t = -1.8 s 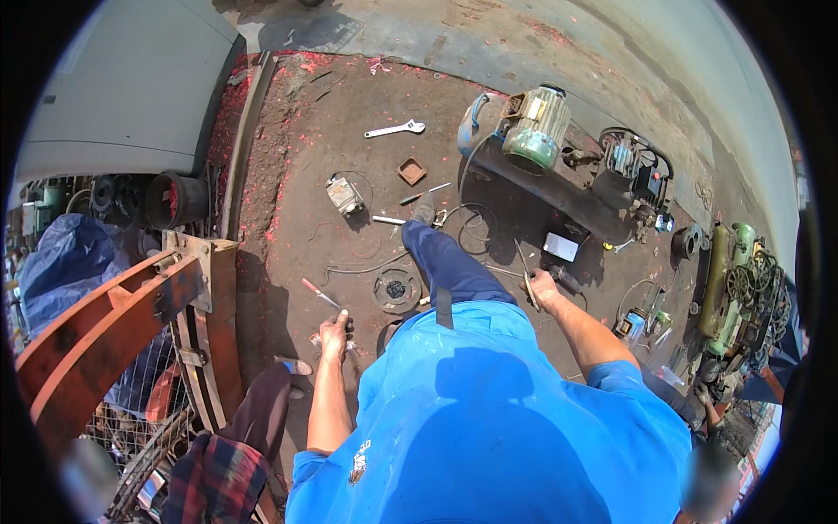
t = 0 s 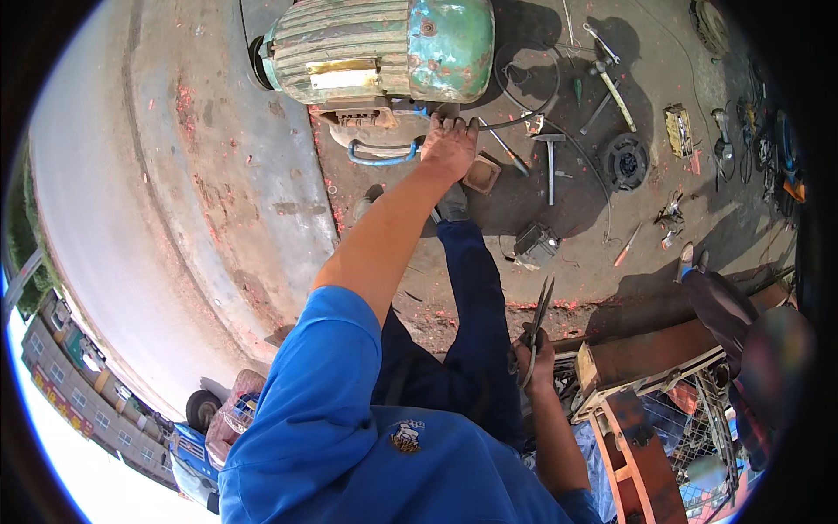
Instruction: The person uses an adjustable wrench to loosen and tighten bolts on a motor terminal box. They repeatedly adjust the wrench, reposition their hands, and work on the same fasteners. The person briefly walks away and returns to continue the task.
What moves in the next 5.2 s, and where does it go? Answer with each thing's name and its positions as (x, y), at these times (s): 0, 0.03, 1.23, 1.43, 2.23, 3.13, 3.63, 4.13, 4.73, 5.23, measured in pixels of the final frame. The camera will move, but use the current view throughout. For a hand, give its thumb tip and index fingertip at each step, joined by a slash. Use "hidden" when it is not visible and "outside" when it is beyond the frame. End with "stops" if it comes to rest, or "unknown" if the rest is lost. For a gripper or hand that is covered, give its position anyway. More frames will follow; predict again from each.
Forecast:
large metal scissors: (536, 330) (531, 331) (462, 174) (487, 203) (479, 109) (465, 216) (455, 209) (463, 218) (437, 231) (471, 222)
black power cable: (482, 127) (479, 130) (415, 176) (436, 186) (378, 136) (428, 188) (436, 204) (372, 176) (355, 153) (433, 196)
left hand: (469, 146)/(471, 125) (467, 147)/(465, 132) (412, 188)/(409, 172) (433, 194)/(431, 177) (368, 149)/(369, 124) (422, 192)/(421, 178) (432, 200)/(432, 188) (384, 174)/(380, 157) (356, 145)/(365, 135) (429, 198)/(432, 177)
right hand: (516, 342)/(523, 327) (512, 342)/(519, 327) (439, 167)/(461, 153) (466, 188)/(482, 184) (437, 94)/(464, 84) (444, 218)/(463, 201) (443, 219)/(454, 192) (444, 227)/(445, 217) (424, 239)/(425, 229) (448, 227)/(461, 213)

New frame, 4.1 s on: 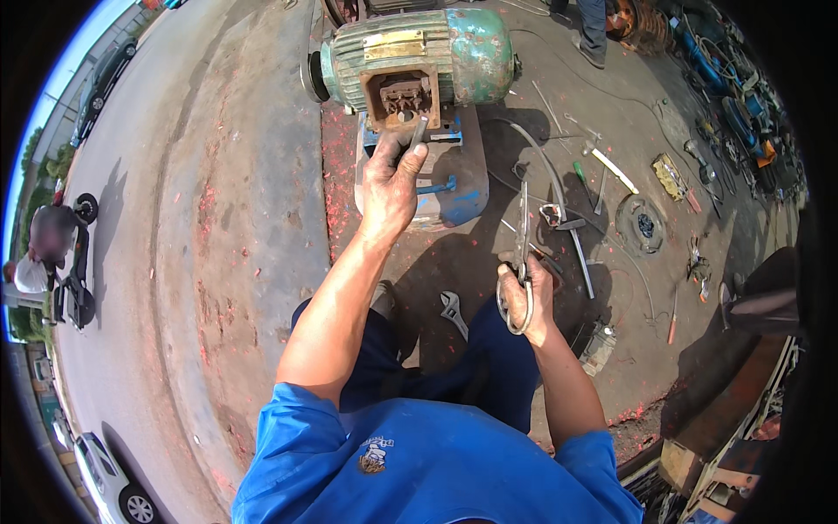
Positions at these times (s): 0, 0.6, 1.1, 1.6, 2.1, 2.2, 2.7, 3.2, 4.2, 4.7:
large metal scissors: (521, 252) (487, 301) (529, 270) (494, 181) (457, 175) (450, 177) (469, 198) (472, 189) (508, 223) (504, 215)
black power cable: (416, 136) (397, 113) (488, 185) (481, 165) (452, 148) (442, 147) (449, 155) (455, 153) (486, 181) (489, 183)
left hand: (427, 152)/(420, 145) (395, 125)/(401, 132) (481, 197)/(480, 179) (478, 181)/(485, 162) (452, 167)/(459, 159) (449, 165)/(452, 159) (445, 169)/(446, 167) (462, 168)/(460, 156) (483, 192)/(482, 180) (484, 198)/(483, 184)
right hand: (500, 271)/(499, 262) (472, 314)/(471, 303) (502, 286)/(514, 263) (484, 211)/(516, 172) (447, 209)/(476, 163) (448, 212)/(472, 167) (461, 223)/(468, 186) (467, 220)/(486, 178) (497, 254)/(488, 229) (494, 239)/(500, 216)

